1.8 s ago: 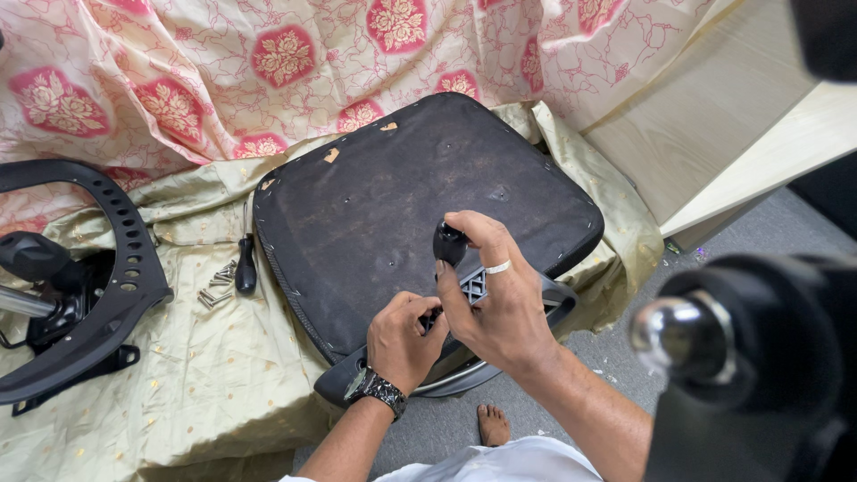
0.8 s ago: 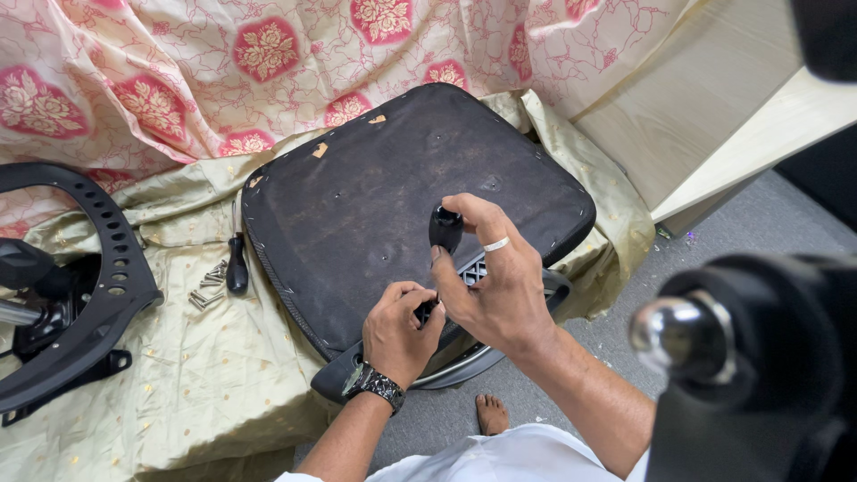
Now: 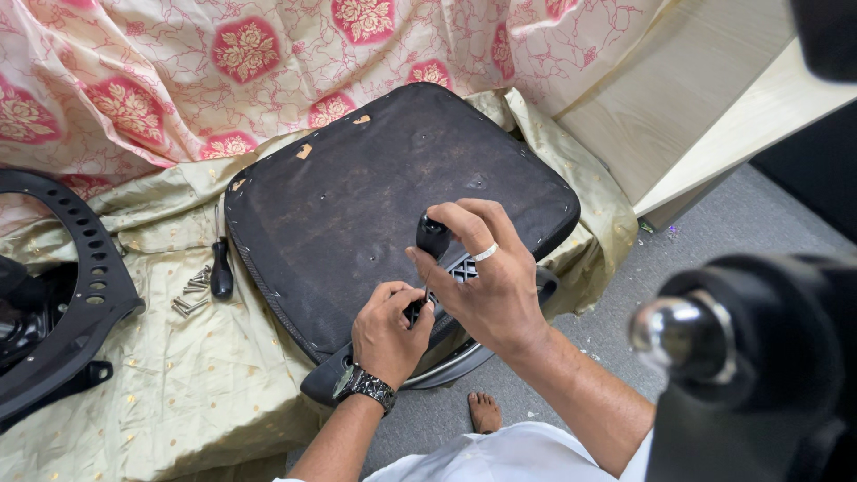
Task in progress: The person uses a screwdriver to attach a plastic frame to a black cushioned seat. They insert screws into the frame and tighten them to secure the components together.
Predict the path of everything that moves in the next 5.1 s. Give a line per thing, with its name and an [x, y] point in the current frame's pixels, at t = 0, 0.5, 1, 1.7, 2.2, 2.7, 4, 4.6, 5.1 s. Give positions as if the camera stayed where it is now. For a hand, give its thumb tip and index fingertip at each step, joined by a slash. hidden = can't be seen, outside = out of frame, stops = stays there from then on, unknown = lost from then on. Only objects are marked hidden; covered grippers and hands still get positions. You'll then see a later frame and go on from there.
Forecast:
black-handled screwdriver: [433, 238] [432, 234] [431, 234] [431, 231] [425, 237] [421, 232] [445, 225] [436, 236] [433, 242]
right hand: [416, 257]/[433, 211] [419, 254]/[432, 204] [415, 258]/[432, 206] [424, 252]/[433, 206] [408, 253]/[419, 205] [411, 252]/[419, 206] [429, 240]/[449, 195] [418, 260]/[436, 206] [431, 271]/[440, 216]

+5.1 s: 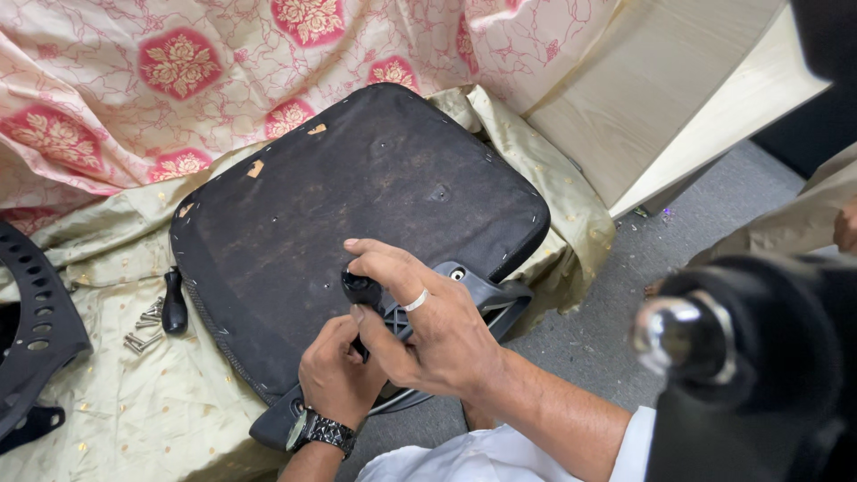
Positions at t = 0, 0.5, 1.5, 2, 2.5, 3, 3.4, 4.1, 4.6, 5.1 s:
black-handled screwdriver: [360, 288] [340, 297] [343, 295] [360, 282] [367, 276] [347, 286] [344, 292] [355, 288] stops
right hand: [364, 317]/[361, 262] [344, 321]/[335, 270] [323, 313]/[337, 278] [353, 299]/[359, 263] [355, 300]/[364, 253] [345, 307]/[341, 264] [336, 312]/[334, 271] [349, 306]/[354, 267] [349, 311]/[354, 272] [351, 310]/[352, 275]

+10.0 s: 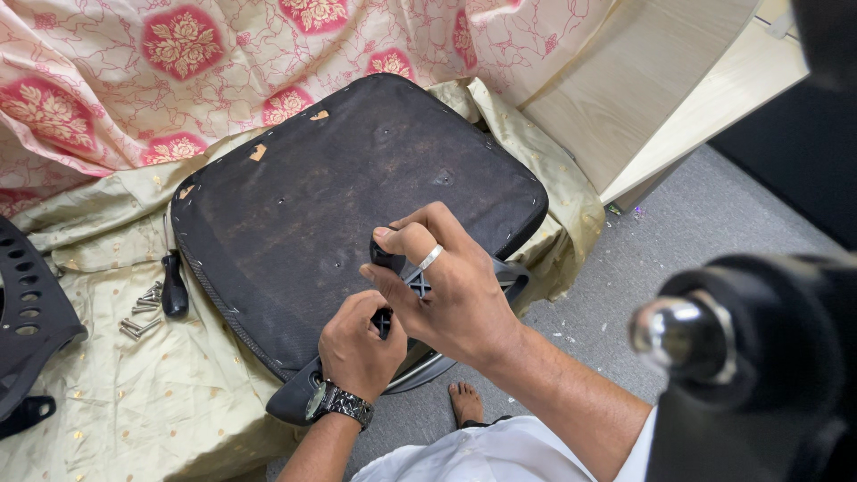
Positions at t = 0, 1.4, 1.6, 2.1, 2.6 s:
right hand: [370, 274]/[383, 240] [372, 278]/[371, 230] [378, 276]/[371, 228] [371, 279]/[376, 234] [375, 277]/[380, 241]

